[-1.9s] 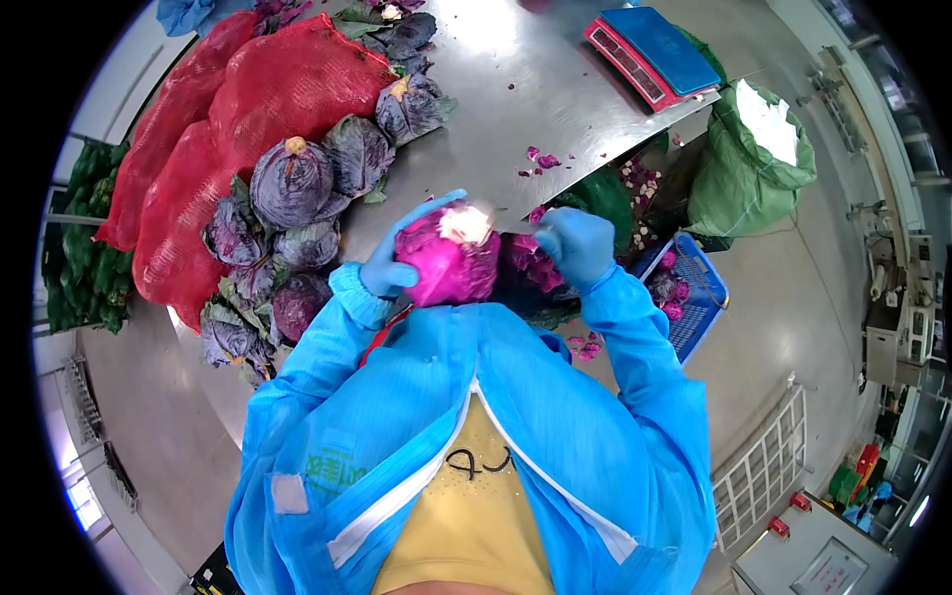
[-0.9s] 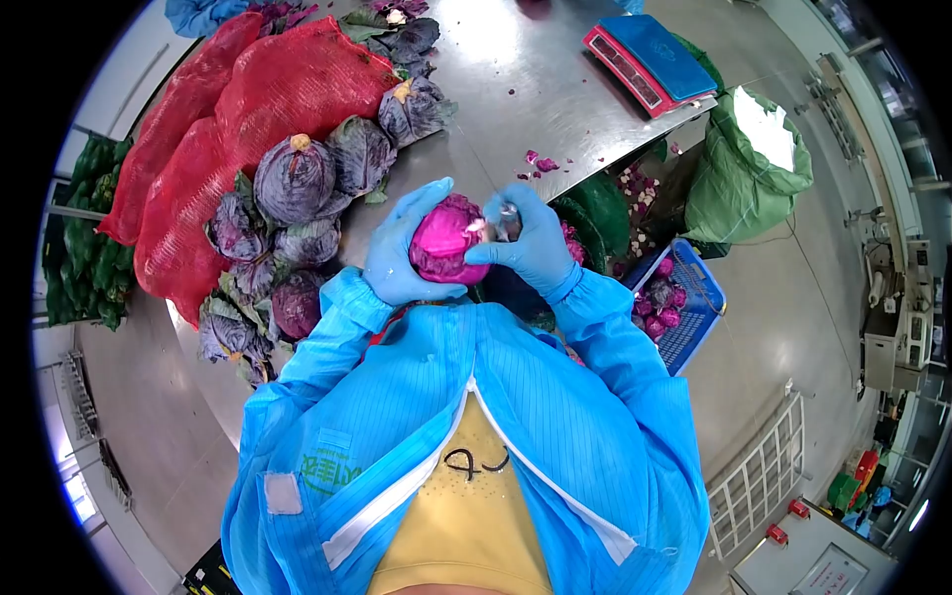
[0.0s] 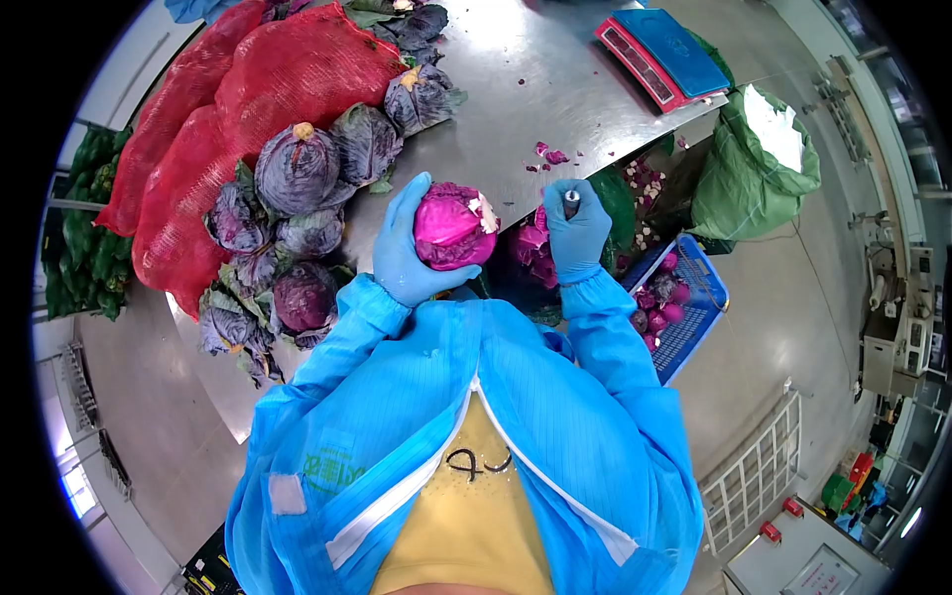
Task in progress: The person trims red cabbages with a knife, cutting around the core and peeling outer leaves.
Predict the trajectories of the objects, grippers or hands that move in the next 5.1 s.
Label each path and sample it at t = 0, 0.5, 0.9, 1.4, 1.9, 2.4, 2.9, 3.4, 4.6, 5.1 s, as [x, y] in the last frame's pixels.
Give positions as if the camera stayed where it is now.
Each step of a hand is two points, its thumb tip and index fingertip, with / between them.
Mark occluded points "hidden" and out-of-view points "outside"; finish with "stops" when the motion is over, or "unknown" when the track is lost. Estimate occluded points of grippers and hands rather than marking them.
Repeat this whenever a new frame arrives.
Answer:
curved knife: [571, 196] [490, 229] [584, 240] [509, 189] [461, 246] [533, 199] [553, 179] [558, 137] [611, 311] [592, 263]
peeled bright purple cabbage: [454, 228] [458, 222] [463, 225] [462, 226] [453, 241] [450, 245] [462, 220] hidden [505, 44] [505, 40]
left hand: [473, 269]/[428, 179] [473, 268]/[430, 171] [479, 277]/[428, 172] [478, 279]/[432, 169] [455, 285]/[430, 184] [429, 279]/[442, 189] [469, 254]/[440, 162] [493, 168]/[458, 122] [506, 22]/[486, 48] [552, 134]/[544, 107]
right hand: [546, 193]/[554, 193] [511, 255]/[523, 251] [583, 233]/[588, 234] [494, 254]/[517, 187] [495, 237]/[496, 216] [502, 211]/[510, 200] [643, 233]/[660, 209] [672, 265]/[686, 245] [608, 334]/[620, 340] [589, 281]/[601, 286]

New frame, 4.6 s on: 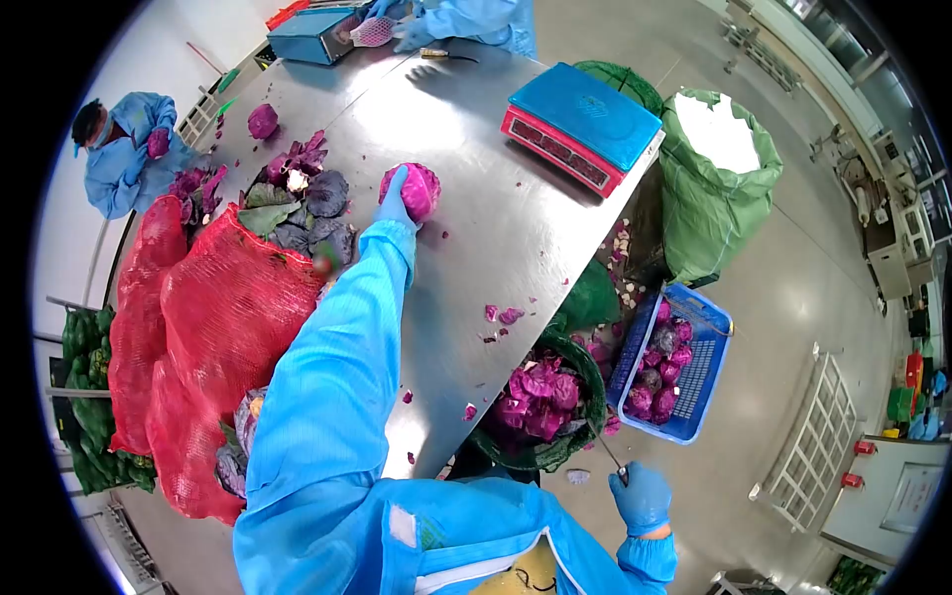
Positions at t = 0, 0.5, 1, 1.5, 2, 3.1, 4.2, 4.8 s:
curved knife: [611, 454] [578, 428] [573, 423] [529, 438] [489, 398] hidden [529, 397] [611, 457]
small red cabbage: [351, 306] [351, 306] [351, 306] [374, 304] [434, 421] [424, 447] [420, 413] [411, 405]
left hand: [400, 170]/[395, 198] [496, 284]/[478, 256] [504, 404]/[496, 370] [401, 322]/[363, 275] [440, 439]/[423, 379] [409, 446]/[416, 430] [400, 416]/[376, 383] [536, 442]/[547, 379]
right hand: [614, 478]/[626, 477] [579, 450]/[593, 445] [575, 451]/[585, 433] [535, 458]/[540, 439] [478, 429]/[475, 400] [430, 449]/[421, 410] [515, 404]/[527, 393] [591, 471]/[600, 463]

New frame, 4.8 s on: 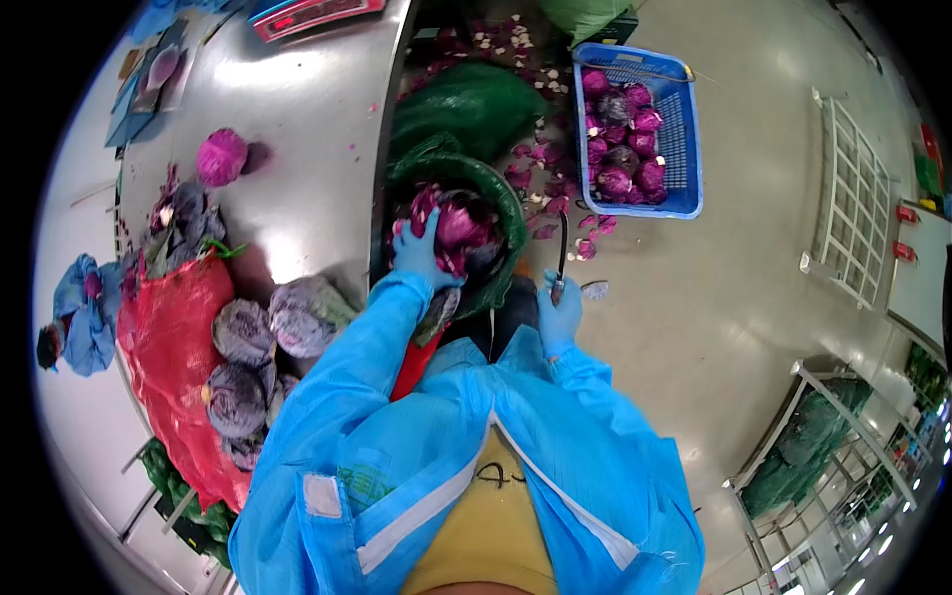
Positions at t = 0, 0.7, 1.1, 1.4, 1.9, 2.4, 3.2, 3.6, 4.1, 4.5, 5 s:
curved knife: [561, 265] [582, 256] [588, 252] [598, 268] [563, 263] [367, 243] [335, 282] [344, 309] [348, 312] [346, 294] [341, 293]
left hand: [457, 284]/[431, 210] [467, 258]/[454, 265] [450, 215]/[440, 196] [455, 212]/[439, 189] [441, 203]/[430, 184] [333, 351]/[309, 337] [339, 337]/[283, 329] [348, 336]/[286, 328] [346, 336]/[284, 327] [347, 332]/[285, 322] [346, 333]/[287, 316]
right hand: [541, 291]/[550, 278] [557, 277]/[562, 269] [564, 278]/[568, 269] [573, 285]/[577, 277] [539, 292]/[544, 280] [375, 282]/[369, 257] [347, 310]/[353, 287] [359, 325]/[358, 308] [364, 326]/[365, 309] [364, 306]/[365, 289] [361, 308]/[364, 291]

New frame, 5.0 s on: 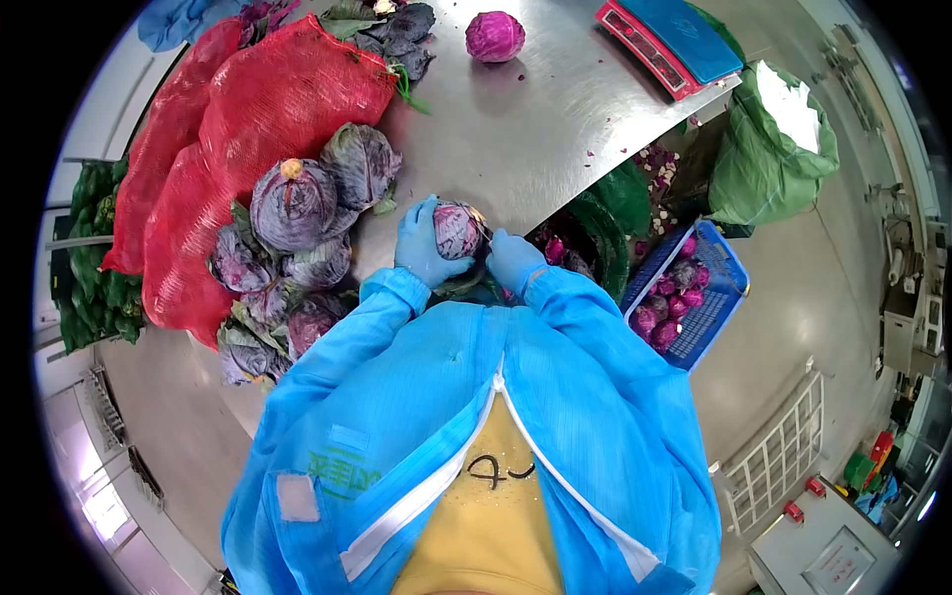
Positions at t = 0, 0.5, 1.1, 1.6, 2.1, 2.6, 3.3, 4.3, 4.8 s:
curved knife: [483, 229] [484, 238] [500, 249] [557, 254] [574, 281] [483, 208] [514, 210] [619, 228] [490, 215]
small red cabbage: [457, 231] [450, 237] [463, 241] [460, 244] [456, 237] [465, 241] [470, 239] [487, 242] [463, 242]
bunch of dark outer cabbage leaves: hidden hidden hidden [520, 240] [550, 273] [550, 273] [550, 273] [550, 273] hidden
left hand: [466, 261]/[433, 199] [462, 267]/[428, 204] [471, 278]/[446, 213] [467, 280]/[448, 207] [462, 268]/[442, 201] [472, 274]/[447, 208] [470, 273]/[457, 207] [468, 235]/[481, 230] [471, 264]/[444, 209]
right hand: [491, 255]/[499, 245] [493, 256]/[505, 242] [494, 269]/[502, 218] [541, 270]/[554, 247] [570, 301]/[578, 291] [471, 232]/[486, 220] [500, 224]/[507, 226] [598, 237]/[593, 240] [502, 237]/[509, 210]

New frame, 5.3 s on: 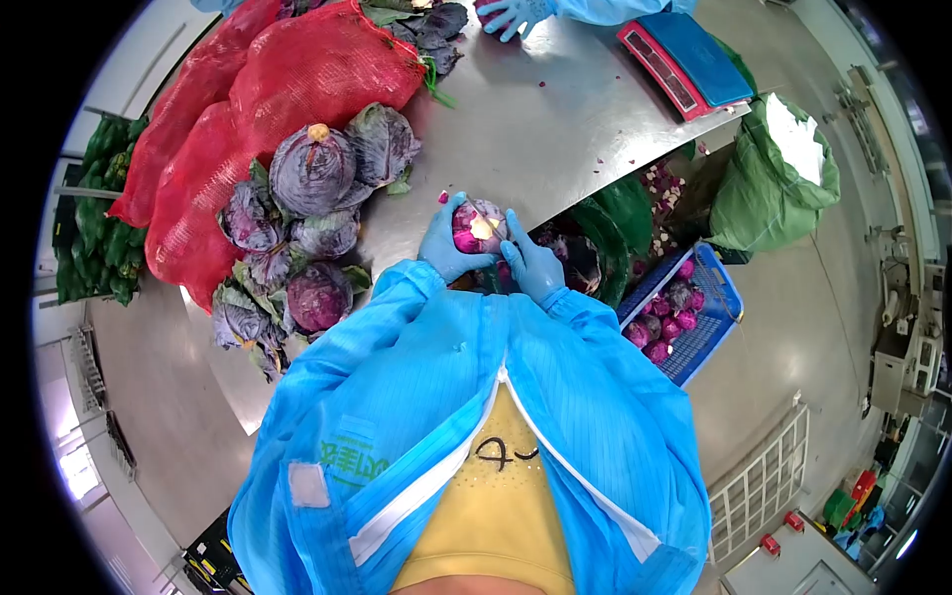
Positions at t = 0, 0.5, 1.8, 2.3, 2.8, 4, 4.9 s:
curved knife: [498, 238] [512, 222] [503, 223] [556, 215] [484, 230] [588, 221] [483, 195]
small red cabbage: [479, 229] [485, 224] [459, 223] [466, 227] [472, 221] [462, 235] [463, 232]
left hand: [490, 260]/[457, 199] [498, 254]/[457, 196] [472, 250]/[419, 199] [481, 244]/[442, 199] [488, 250]/[452, 198] [476, 267]/[439, 205] [477, 264]/[446, 202]
right hand: [503, 247]/[514, 215] [515, 222]/[513, 213] [488, 224]/[500, 224] [548, 244]/[568, 225] [495, 244]/[504, 207] [571, 227]/[585, 220] [493, 212]/[502, 206]

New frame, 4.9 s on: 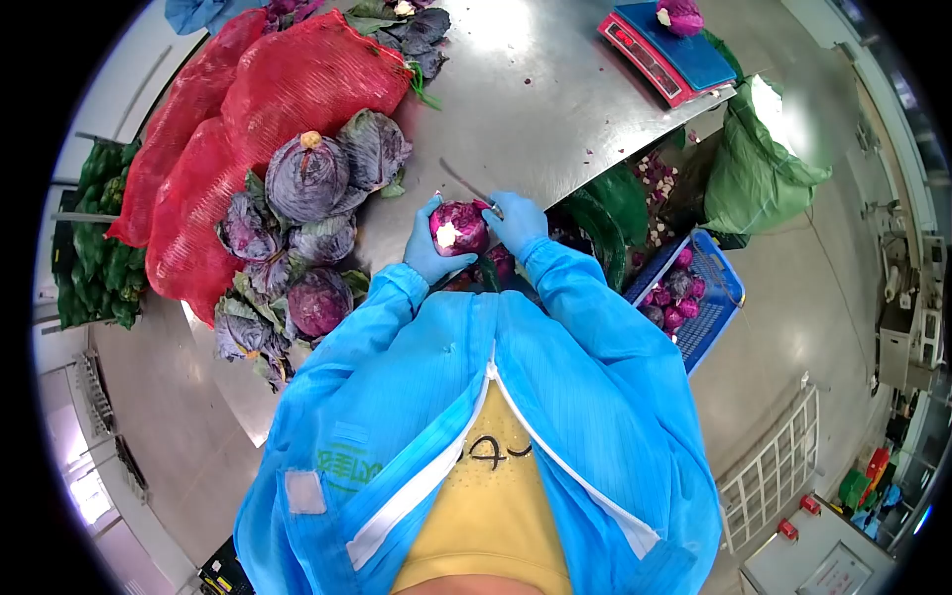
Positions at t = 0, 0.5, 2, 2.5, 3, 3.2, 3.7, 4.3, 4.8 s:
curved knife: [476, 192] [519, 204] [557, 218] [488, 212] [509, 224] [560, 202] [515, 223] [567, 197] [639, 239]
small red cabbage: [458, 229] [459, 225] [463, 211] [446, 210] [443, 222] [444, 219] [451, 219] [478, 235] [471, 224]
left hand: [474, 260]/[439, 201] [469, 254]/[436, 196] [478, 220]/[441, 195] [450, 205]/[411, 189] [410, 201]/[434, 205] [412, 202]/[438, 203] [422, 207]/[444, 202] [472, 260]/[479, 201] [487, 244]/[449, 194]
right hand: [486, 208]/[495, 202] [499, 225]/[506, 203] [536, 229]/[545, 219] [462, 229]/[478, 197] [495, 231]/[497, 227] [539, 229]/[555, 217] [502, 222]/[511, 216] [579, 199]/[585, 200] [626, 230]/[628, 227]

